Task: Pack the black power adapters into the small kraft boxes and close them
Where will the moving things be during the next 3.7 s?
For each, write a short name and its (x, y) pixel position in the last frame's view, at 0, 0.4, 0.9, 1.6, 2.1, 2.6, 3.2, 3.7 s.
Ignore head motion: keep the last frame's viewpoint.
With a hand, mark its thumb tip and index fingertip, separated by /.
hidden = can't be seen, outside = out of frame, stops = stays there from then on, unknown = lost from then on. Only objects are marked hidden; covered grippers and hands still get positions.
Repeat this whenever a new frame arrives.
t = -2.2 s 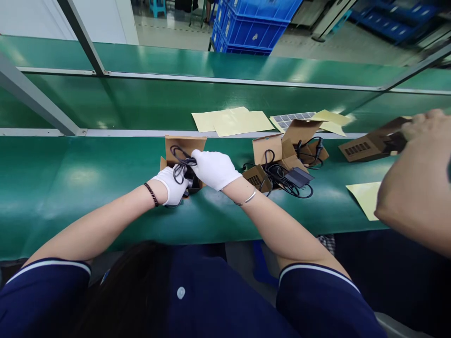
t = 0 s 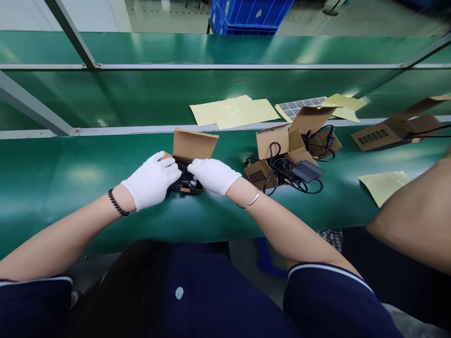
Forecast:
black power adapter with cable: (185, 178) (184, 178) (186, 175) (189, 173) (187, 176) (194, 170) hidden hidden
left hand: (167, 181)/(174, 181) (173, 174)/(178, 177) (182, 168)/(184, 165) (189, 171)/(181, 174) (177, 184)/(184, 165) (192, 189)/(195, 174) (179, 182)/(180, 172) (182, 188)/(184, 177)
right hand: (194, 178)/(194, 176) (194, 173)/(192, 173) (186, 164)/(191, 166) (196, 164)/(194, 163) (185, 169)/(187, 165) unknown

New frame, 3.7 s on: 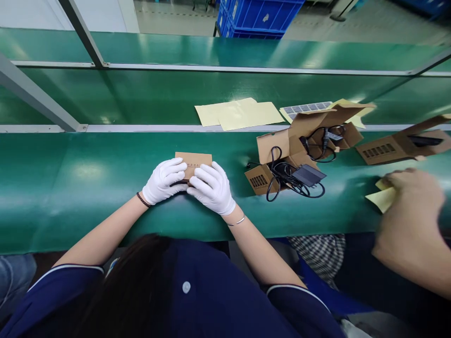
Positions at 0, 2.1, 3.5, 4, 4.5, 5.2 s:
small kraft box: (192, 168) outside hidden hidden hidden hidden
small kraft box: (269, 167) (125, 177) (1, 183) outside hidden hidden
small kraft box: (311, 139) (178, 149) (71, 164) outside hidden hidden
small kraft box: (344, 130) (344, 130) (344, 130) (344, 130) (269, 152) (188, 176)
black power adapter with cable: (303, 176) (162, 189) (26, 185) hidden hidden hidden
black power adapter with cable: hidden (332, 137) hidden hidden hidden (182, 184)
left hand: (185, 186)/(187, 175) (150, 199)/(151, 194) (138, 170)/(120, 158) (69, 170)/(58, 163) (125, 181)/(124, 164) (173, 185)/(160, 157)
right hand: (188, 190)/(188, 179) (163, 170)/(180, 172) (219, 162)/(217, 157) (210, 168)/(208, 164) unknown

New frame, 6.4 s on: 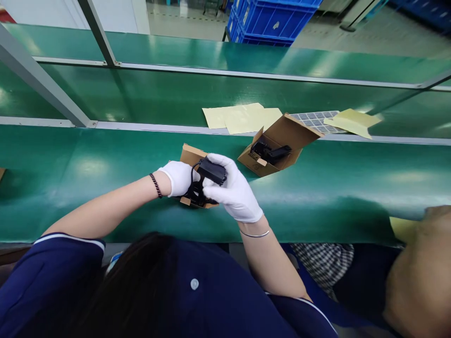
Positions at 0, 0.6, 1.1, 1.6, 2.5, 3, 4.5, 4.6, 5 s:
small kraft box: (197, 177) (191, 176) (193, 174) (191, 172) (190, 171) (192, 168) (204, 174) (203, 175) (200, 178)
black power adapter with cable: (209, 173) (191, 178) (188, 178) (188, 188) (190, 183) (192, 181) hidden hidden hidden
left hand: (187, 188)/(187, 187) (155, 177)/(162, 170) (146, 178)/(154, 170) (179, 200)/(176, 204) (188, 180)/(186, 184) (191, 174)/(186, 174) (197, 191)/(205, 184) (197, 196)/(206, 192) (187, 191)/(186, 178)

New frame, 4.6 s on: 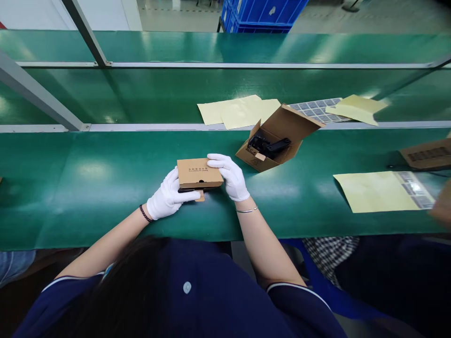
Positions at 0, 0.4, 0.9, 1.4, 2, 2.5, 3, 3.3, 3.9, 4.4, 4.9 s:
small kraft box: (199, 175) (197, 177) (197, 178) (198, 176) (197, 176) (206, 175) (203, 165) (192, 160) (132, 154) (22, 173) (22, 173)
small kraft box: (273, 142) (273, 142) (273, 142) (273, 142) (273, 142) (273, 142) (273, 142) (273, 142) (279, 139) (207, 156) (184, 166)
black power adapter with cable: (269, 146) (269, 146) (269, 146) (269, 146) (269, 146) (269, 146) (269, 146) (269, 146) (263, 140) (192, 165) (185, 174)
left hand: (195, 196)/(203, 192) (184, 191)/(182, 179) (184, 194)/(190, 185) (188, 194)/(193, 187) (195, 197)/(192, 186) (205, 195)/(194, 192) (202, 179)/(196, 181) (187, 173)/(189, 171) (156, 158)/(153, 148) (139, 169)/(145, 156) (176, 179)/(181, 175)
right hand: (220, 168)/(208, 167) (207, 190)/(203, 181) (205, 194)/(201, 186) (196, 203)/(194, 195) (198, 200)/(194, 192) (203, 195)/(196, 192) unknown

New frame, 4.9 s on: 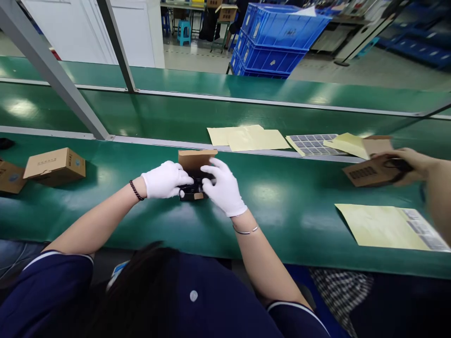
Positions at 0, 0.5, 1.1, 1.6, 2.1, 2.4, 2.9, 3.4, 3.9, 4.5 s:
small kraft box: (195, 175) (196, 176) (197, 174) (199, 173) (203, 171) (206, 173) (206, 173) (206, 172) stops
black power adapter with cable: (194, 184) (196, 186) (193, 183) (197, 182) (203, 183) (205, 182) stops
right hand: (207, 180)/(199, 170) (215, 184)/(205, 179) (199, 179)/(200, 180) (203, 179)/(202, 175) (208, 175)/(208, 175) (210, 175)/(207, 170) (213, 175)/(211, 172) (216, 175)/(213, 171) (214, 176)/(211, 172) (211, 176)/(207, 172)

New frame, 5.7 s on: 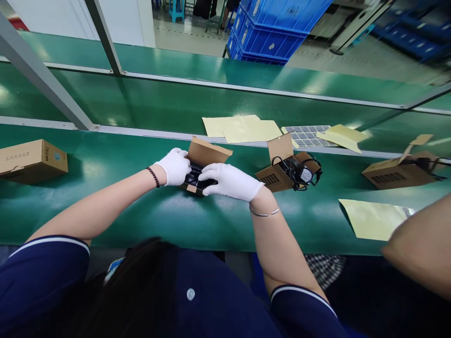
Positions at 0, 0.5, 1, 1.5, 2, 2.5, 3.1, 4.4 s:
black power adapter with cable: (197, 177) (190, 173) (201, 174) hidden hidden hidden hidden hidden
left hand: (183, 176)/(183, 178) (177, 163)/(180, 158) (195, 187)/(199, 181) (192, 194)/(195, 194) (184, 183)/(186, 170) (185, 185)/(190, 174) (184, 186)/(189, 177) (191, 179)/(189, 173)
right hand: (201, 191)/(195, 182) (197, 178)/(193, 167) (221, 168)/(218, 157) (217, 173)/(209, 168) (204, 187)/(202, 176) (200, 189)/(202, 176) (195, 192)/(196, 182) (196, 177)/(192, 174)

